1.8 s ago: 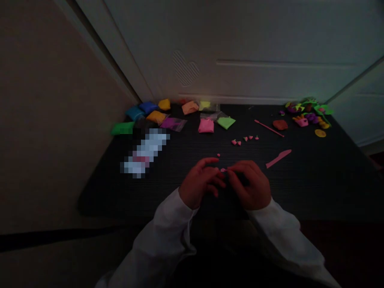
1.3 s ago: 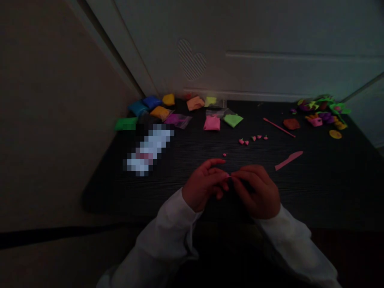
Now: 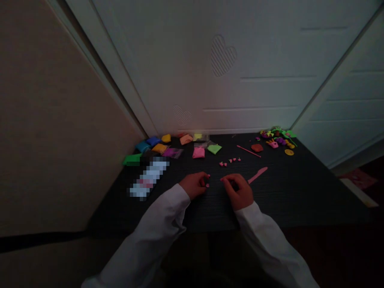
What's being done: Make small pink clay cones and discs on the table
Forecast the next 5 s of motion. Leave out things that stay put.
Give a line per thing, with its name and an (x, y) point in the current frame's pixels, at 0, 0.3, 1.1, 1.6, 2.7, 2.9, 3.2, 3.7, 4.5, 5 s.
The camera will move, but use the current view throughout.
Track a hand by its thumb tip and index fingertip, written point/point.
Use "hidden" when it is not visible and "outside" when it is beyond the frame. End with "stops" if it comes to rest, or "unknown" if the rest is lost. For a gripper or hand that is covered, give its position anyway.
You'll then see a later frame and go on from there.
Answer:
small pink clay disc: (222, 180) (218, 175) (208, 156) stops
left hand: (206, 189)/(210, 181) (208, 176)/(210, 170) (207, 161)/(208, 157) stops
right hand: (227, 181)/(223, 180) (222, 174)/(220, 175) (212, 157)/(210, 157) (212, 158)/(210, 155) (212, 159)/(210, 158) stops

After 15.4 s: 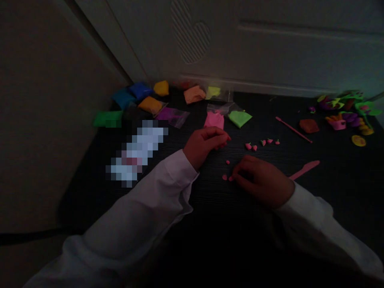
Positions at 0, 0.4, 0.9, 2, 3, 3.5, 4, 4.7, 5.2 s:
tiny pink clay lump: (228, 162) (228, 162) (227, 162) (232, 150) (226, 137) (230, 139) (230, 138) (230, 138) (242, 133)
left hand: (227, 137)/(230, 139) (228, 138)/(231, 140) (227, 157)/(233, 155) (229, 151)/(231, 150) (224, 138)/(226, 138) (225, 140)/(226, 142) (226, 140)/(228, 141) (228, 138)/(228, 140) (228, 137)/(228, 138)
right hand: (236, 178)/(234, 179) (239, 174)/(235, 175) (233, 166)/(229, 160) (235, 157)/(230, 151) (230, 144)/(226, 139) (233, 146)/(230, 145) (231, 144)/(226, 141) (234, 144)/(229, 141) (245, 138)/(239, 136)

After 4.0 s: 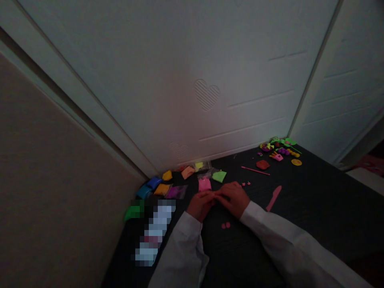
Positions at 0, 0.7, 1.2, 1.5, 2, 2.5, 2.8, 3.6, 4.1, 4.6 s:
tiny pink clay lump: (215, 194) (214, 194) (218, 188) (221, 187) (220, 187) (217, 190) (215, 191) (216, 193) (221, 185) (218, 190)
right hand: (217, 197)/(214, 196) (218, 197)/(215, 196) (222, 191)/(219, 190) (223, 185)/(223, 186) (223, 186)/(222, 186) (219, 191)/(218, 190) (219, 194)/(214, 191) (219, 196)/(215, 196) (223, 185)/(223, 184) (220, 190)/(218, 191)

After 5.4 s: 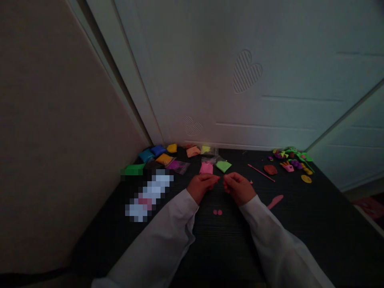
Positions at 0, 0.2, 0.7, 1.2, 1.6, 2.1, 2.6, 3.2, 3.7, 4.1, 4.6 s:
tiny pink clay lump: (224, 177) (229, 173) (233, 170) (231, 172) (229, 173) (222, 176) (220, 178) (221, 177) (220, 177) (224, 178) (223, 174)
right hand: (226, 177)/(226, 180) (229, 173)/(227, 180) (232, 171)/(230, 180) (229, 174)/(227, 178) (229, 173)/(226, 179) (225, 178)/(222, 176) (225, 178)/(220, 181) (224, 179)/(220, 179) (222, 182)/(220, 178) (224, 180)/(222, 184) (228, 180)/(223, 174)

